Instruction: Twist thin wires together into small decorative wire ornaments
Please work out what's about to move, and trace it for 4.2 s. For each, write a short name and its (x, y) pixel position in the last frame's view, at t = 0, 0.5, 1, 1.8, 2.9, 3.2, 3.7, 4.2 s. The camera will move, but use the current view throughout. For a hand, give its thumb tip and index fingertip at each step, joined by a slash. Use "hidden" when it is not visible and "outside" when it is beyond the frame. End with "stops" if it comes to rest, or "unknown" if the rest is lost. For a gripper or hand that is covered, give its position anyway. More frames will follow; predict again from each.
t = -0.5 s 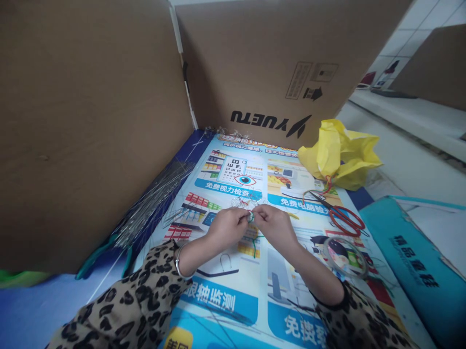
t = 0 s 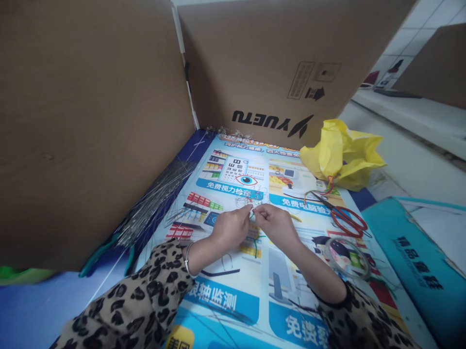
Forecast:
left hand: (246, 215)/(251, 208) (249, 218)/(255, 216) (249, 217)/(251, 221) (248, 221)/(252, 224) (249, 215)/(250, 220) (246, 215)/(251, 218) (250, 216)/(250, 220) (257, 213)/(254, 216)

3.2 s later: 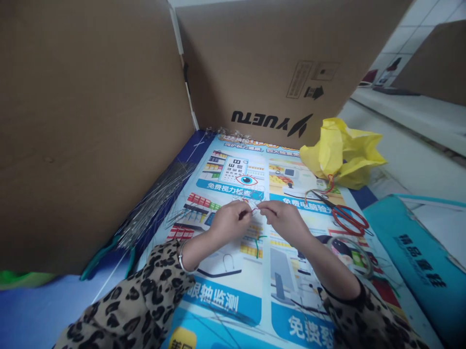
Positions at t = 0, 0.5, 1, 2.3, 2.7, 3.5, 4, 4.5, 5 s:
silver wire ornament with colored ties: (253, 210) (255, 211) (256, 210) (251, 210) (251, 210) (251, 218) (251, 220) (249, 216) (250, 230)
left hand: (247, 215)/(251, 218) (251, 216)/(251, 220) (257, 213)/(255, 216) (246, 213)/(248, 216) (252, 214)/(246, 214) (243, 214)/(250, 218) (246, 215)/(252, 217) (235, 203)/(234, 208) (253, 213)/(251, 220)
right hand: (264, 210)/(256, 209) (261, 210)/(263, 215) (261, 214)/(262, 218) (259, 214)/(256, 217) (257, 218)/(256, 223) (258, 211)/(251, 208) (258, 212)/(252, 214) (264, 210)/(259, 211) (261, 213)/(257, 215)

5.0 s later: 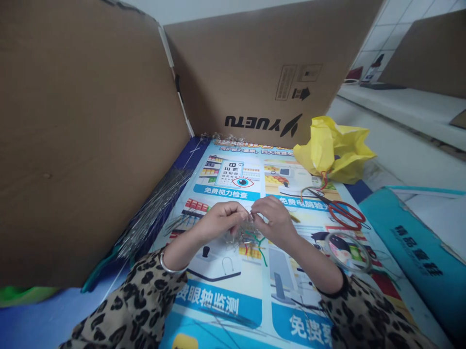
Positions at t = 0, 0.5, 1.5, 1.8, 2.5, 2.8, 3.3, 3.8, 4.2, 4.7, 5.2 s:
silver wire ornament with colored ties: (246, 232) (244, 225) (245, 220) (244, 220) (242, 225) (245, 230) (243, 228) (242, 225) (242, 215) (234, 213) (232, 212)
left hand: (247, 214)/(246, 222) (243, 213)/(246, 215) (237, 217)/(242, 223) (236, 219)/(242, 225) (238, 215)/(241, 216) (238, 214)/(244, 219) (239, 212)/(244, 218) (238, 209)/(238, 213) (232, 202)/(232, 204) (226, 195)/(224, 198) (224, 194)/(222, 196)
right hand: (256, 214)/(252, 216) (252, 215)/(249, 218) (251, 216)/(245, 214) (250, 216)/(247, 219) (250, 220)/(246, 221) (252, 213)/(247, 212) (249, 216)/(245, 215) (254, 215)/(250, 218) (257, 210)/(254, 213) (258, 224)/(259, 231) (235, 247)/(232, 246)

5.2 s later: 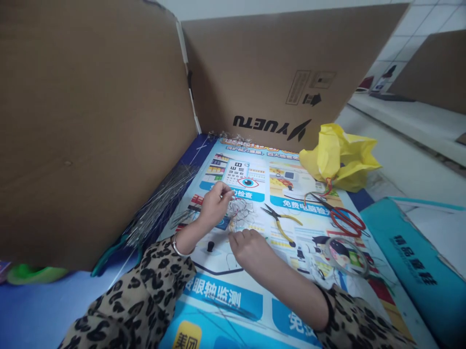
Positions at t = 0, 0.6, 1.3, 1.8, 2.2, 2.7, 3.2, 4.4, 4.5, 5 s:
silver wire ornament with colored ties: (239, 210) (231, 206) (234, 210) (249, 215) (252, 224) (248, 221) (245, 222) (250, 225) stops
orange twist tie: (232, 227) (246, 228) (267, 230) (278, 223) (274, 222) (258, 208) (247, 211) hidden hidden hidden
left hand: (231, 192)/(230, 195) (224, 187)/(224, 189) (231, 193)/(230, 195) (239, 206)/(240, 207) (242, 229)/(243, 229) (239, 239)/(243, 238) (233, 220)/(240, 217) (248, 220)/(247, 221) (249, 220)/(248, 219) (246, 218)/(253, 219)
right hand: (239, 244)/(235, 243) (241, 244)/(238, 246) (265, 218)/(269, 221) (275, 211)/(279, 213) (271, 215)/(275, 214) (258, 210)/(255, 209) (253, 208)/(248, 210) (261, 214)/(257, 218) (260, 213)/(256, 216) (258, 212)/(254, 213)

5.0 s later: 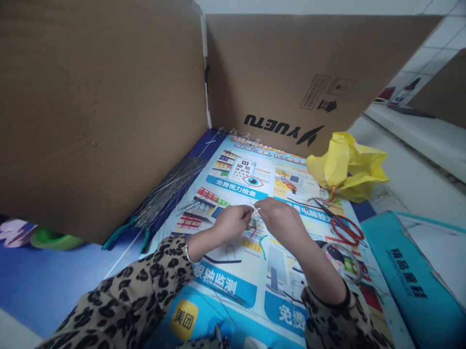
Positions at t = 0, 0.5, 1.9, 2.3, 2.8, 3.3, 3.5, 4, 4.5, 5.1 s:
left hand: (250, 214)/(256, 216) (258, 211)/(255, 223) (255, 203)/(252, 211) (258, 210)/(254, 212) (256, 215)/(252, 219) (251, 212)/(249, 215) (253, 213)/(248, 214) (250, 212)/(245, 211) (247, 209)/(250, 215) (248, 206)/(249, 211)

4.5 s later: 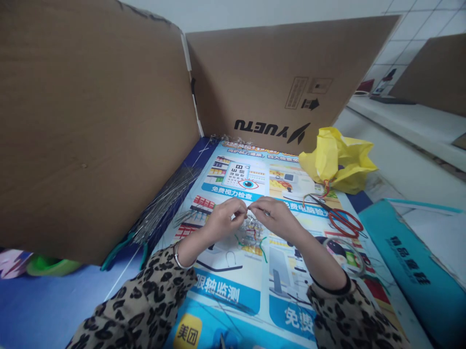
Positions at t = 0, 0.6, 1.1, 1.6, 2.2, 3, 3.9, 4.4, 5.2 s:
silver wire ornament with colored ties: (250, 226) (246, 226) (247, 226) (247, 228) (247, 225) (245, 223) (241, 224) (242, 227) (246, 228)
orange twist tie: (247, 210) (249, 215) (249, 228) hidden hidden hidden hidden hidden hidden
left hand: (241, 213)/(245, 219) (242, 210)/(244, 215) (237, 209)/(238, 214) (248, 214)/(247, 221) (243, 216)/(247, 218) (236, 218)/(244, 223) (245, 215)/(236, 214) (241, 214)/(240, 215) (240, 214)/(241, 218)
right hand: (255, 209)/(249, 214) (257, 215)/(253, 218) (262, 214)/(258, 217) (259, 216)/(256, 218) (257, 220)/(253, 222) (251, 215)/(247, 217) (249, 218)/(244, 222) (251, 212)/(247, 217) (250, 216)/(247, 219)

